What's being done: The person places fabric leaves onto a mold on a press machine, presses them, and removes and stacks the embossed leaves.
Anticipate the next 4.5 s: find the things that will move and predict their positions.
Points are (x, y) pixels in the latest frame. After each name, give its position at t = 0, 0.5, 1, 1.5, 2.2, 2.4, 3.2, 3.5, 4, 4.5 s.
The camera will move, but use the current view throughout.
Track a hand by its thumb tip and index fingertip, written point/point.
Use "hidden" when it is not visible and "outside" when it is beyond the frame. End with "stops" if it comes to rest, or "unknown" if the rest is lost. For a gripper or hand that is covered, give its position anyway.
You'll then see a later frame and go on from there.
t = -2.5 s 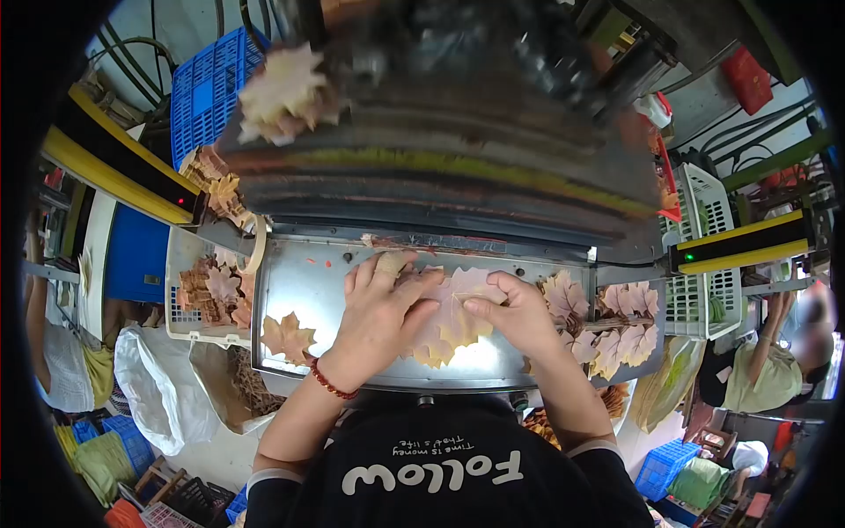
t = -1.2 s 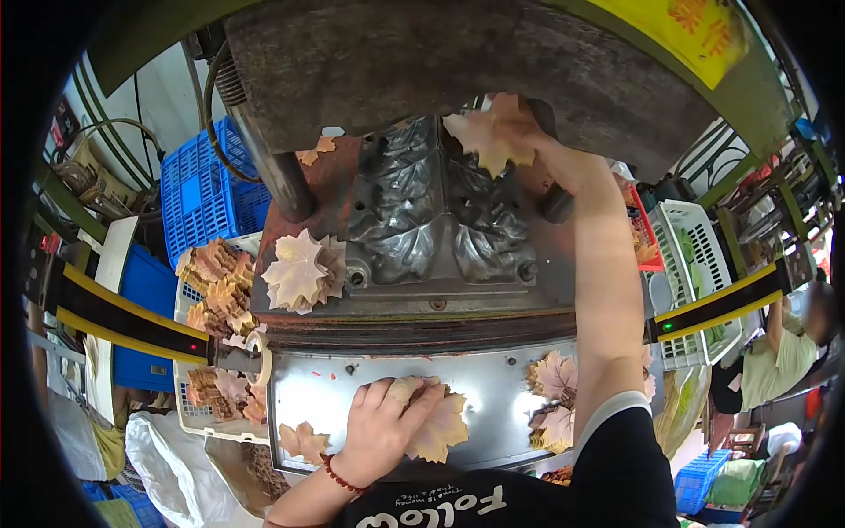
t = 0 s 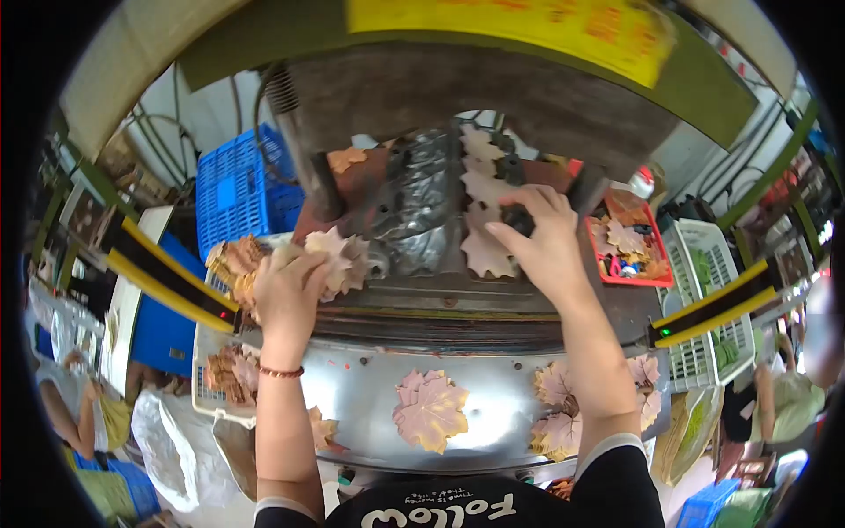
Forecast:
small pale fabric leaf: (325, 247) (334, 210) (401, 138) (416, 149) (416, 149) (416, 149) (413, 147) (422, 145) stops
small pale fabric leaf: hidden hidden (323, 249) (322, 254) (405, 174) (414, 183) stops
small pale fabric leaf: hidden hidden hidden hidden (333, 250) (333, 250) (335, 249) (338, 251) (372, 197) (429, 227)
left hand: (324, 267)/(321, 259) (337, 241)/(331, 229) (320, 255)/(318, 255) (326, 258)/(319, 254) (328, 269)/(323, 258) (328, 265)/(326, 259) (325, 264)/(322, 262) (326, 265)/(324, 260) (367, 227)/(360, 217) (423, 251)/(423, 240)
right hand: (497, 230)/(506, 200) (337, 197)/(348, 203) (381, 137)/(390, 130) (349, 205)/(359, 194) (400, 151)/(421, 142) (435, 129)/(446, 109) (416, 155)/(415, 142) (432, 172)/(430, 159) (496, 255)/(497, 238) (448, 149)/(450, 138)

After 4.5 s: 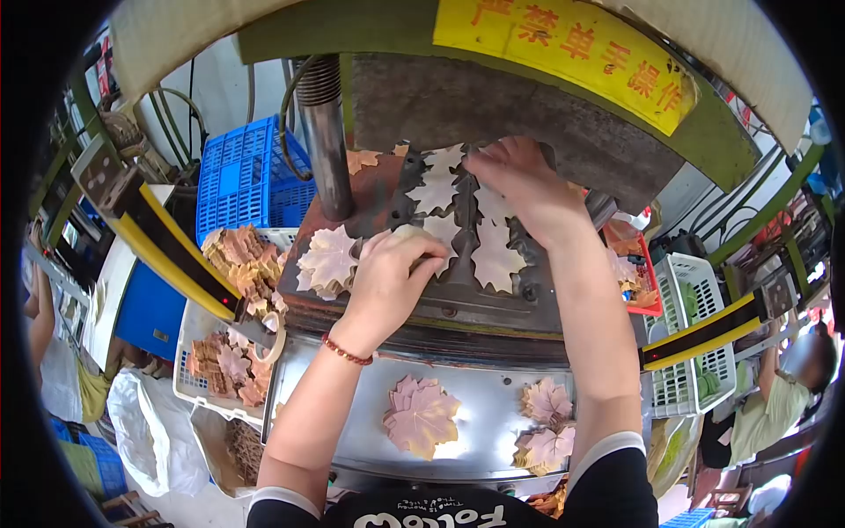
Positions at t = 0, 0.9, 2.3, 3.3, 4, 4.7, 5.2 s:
small pale fabric leaf: (438, 238) hidden (424, 137) hidden hidden hidden hidden
embossed leaf sprig: hidden (547, 198) (422, 451) (520, 454) (593, 419) (589, 420) (576, 422)
left hand: (434, 261)/(435, 250) (515, 165)/(513, 168) (366, 464)/(365, 463) (538, 467)/(548, 465) (566, 438)/(573, 420) (570, 436)/(577, 417) (406, 413)/(405, 404)
right hand: (472, 165)/(472, 155) (473, 173)/(468, 160) (495, 471)/(497, 455) (564, 477)/(569, 469) (631, 419)/(635, 405) (636, 419)/(639, 402) (448, 415)/(463, 384)

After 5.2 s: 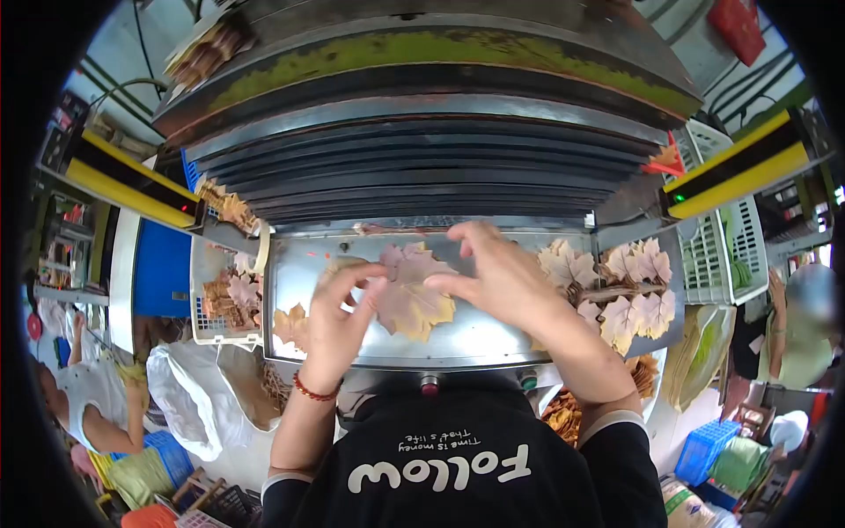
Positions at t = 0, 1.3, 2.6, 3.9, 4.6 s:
pink fabric maple leaf: (415, 284) (472, 212) (454, 32) (450, 15) (450, 15)
pink fabric maple leaf: hidden hidden (387, 233) (457, 49) (457, 49)
left hand: (386, 285)/(384, 275) (373, 284)/(392, 257) (394, 295)/(406, 230) (308, 116)/(306, 104) (270, 120)/(264, 118)
right hand: (434, 282)/(450, 244) (511, 200)/(486, 180) (448, 10)/outside (468, 99)/(457, 80) (286, 96)/(304, 89)

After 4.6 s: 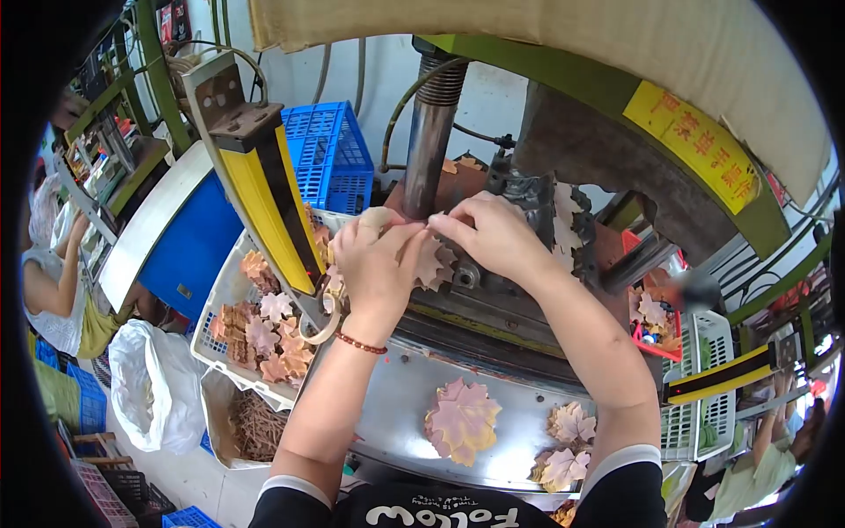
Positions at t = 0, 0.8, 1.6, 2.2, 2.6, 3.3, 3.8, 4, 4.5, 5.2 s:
small pale fabric leaf: (430, 227) (495, 171) (526, 181) (526, 181) (526, 181) (526, 181) (526, 181) (526, 181) hidden hidden
small pale fabric leaf: hidden (417, 244) (541, 221) (541, 221) (541, 221) (541, 221) (541, 221) (541, 221) (541, 221) hidden
small pale fabric leaf: hidden hidden (435, 246) (447, 264) (556, 273) (545, 274) (545, 274) (545, 274) (545, 274) hidden
embossed leaf sprig: hidden hidden hidden hidden hidden (613, 228) (556, 453) (479, 463) (478, 435) (463, 450)
left hand: (422, 238)/(417, 232) (410, 251)/(408, 244) (420, 258)/(417, 252) (422, 244)/(416, 243) (519, 271)/(519, 261) (588, 199)/(579, 202) (485, 496)/(478, 490) (406, 471)/(400, 469) (403, 465)/(394, 462) (431, 510)/(424, 503)
right hand: (442, 223)/(451, 220) (480, 181)/(499, 195) (540, 181)/(542, 178) (568, 161)/(555, 158) (572, 168)/(567, 167) (571, 197)/(571, 185) (625, 334)/(628, 316) (558, 445)/(567, 438) (493, 475)/(503, 450) (446, 452)/(443, 431)

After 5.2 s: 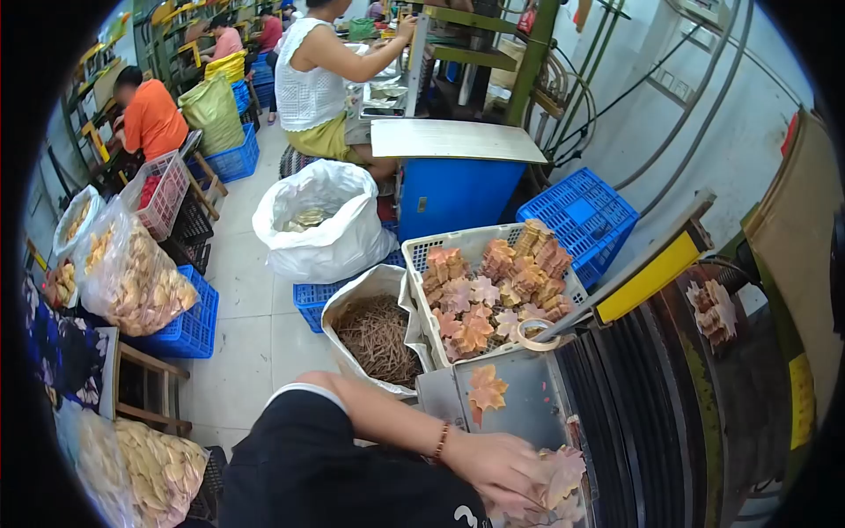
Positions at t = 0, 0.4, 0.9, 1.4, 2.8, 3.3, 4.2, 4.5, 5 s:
embossed leaf sprig: (557, 486) (558, 527) outside outside outside stops
left hand: (521, 499)/(517, 492) outside outside outside (552, 477)/(585, 435) (535, 505)/(587, 452) (554, 488)/(581, 467) (552, 487)/(583, 464) (567, 457)/(587, 434)
right hand: (517, 484)/(533, 470) outside outside outside (580, 479)/(602, 473) (565, 471)/(582, 463) (615, 498)/(612, 496) (600, 511)/(602, 503) (614, 506)/(618, 497)

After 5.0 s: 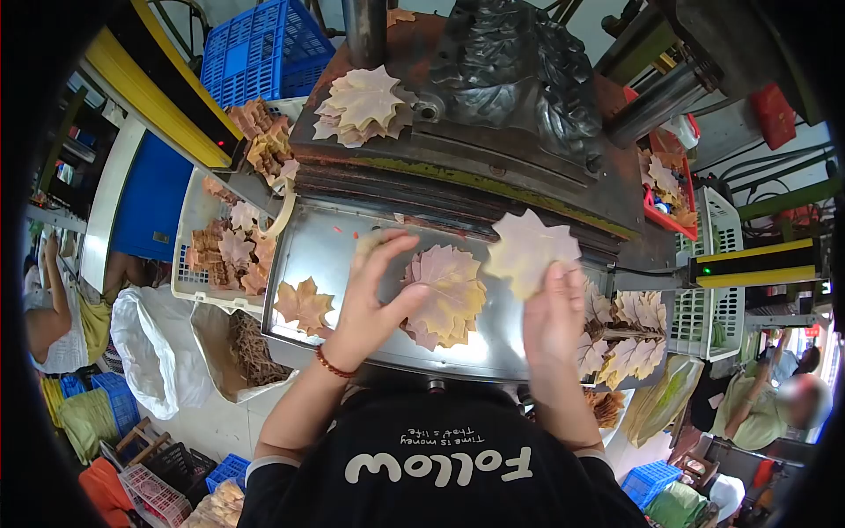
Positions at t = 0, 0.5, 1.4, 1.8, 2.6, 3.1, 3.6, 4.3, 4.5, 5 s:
pink fabric maple leaf: (532, 252) (496, 308) (564, 46) (561, 39) (577, 27) (577, 27) (577, 27) (577, 27) (552, 32) (545, 38)
pink fabric maple leaf: hidden (459, 261) (459, 282) (457, 279) (570, 65) (570, 65) (570, 65) (562, 62) (548, 68) (548, 68)
pink fabric maple leaf: hidden hidden hidden hidden (467, 224) (543, 118) (540, 119) (545, 126) stops
pale yellow-pink fabric leaf: hidden hidden hidden hidden hidden (573, 183) (527, 228) (461, 289) (456, 290) (459, 296)
left hand: (425, 290)/(414, 243) (445, 265)/(439, 226) (469, 254)/(472, 198) (449, 295)/(459, 256) (496, 242)/(483, 156) (492, 233)/(507, 185) (573, 202)/(593, 186) (412, 324)/(430, 308) (406, 325)/(425, 311) (422, 296)/(429, 271)
right hand: (554, 268)/(547, 251) (517, 299)/(512, 283) (592, 46)/(595, 41) (576, 20)/(586, 9) (530, 234)/(540, 203) (578, 106)/(601, 82) (565, 116)/(579, 84) (588, 74)/(583, 61) (562, 44)/(555, 23) (549, 40)/(543, 23)

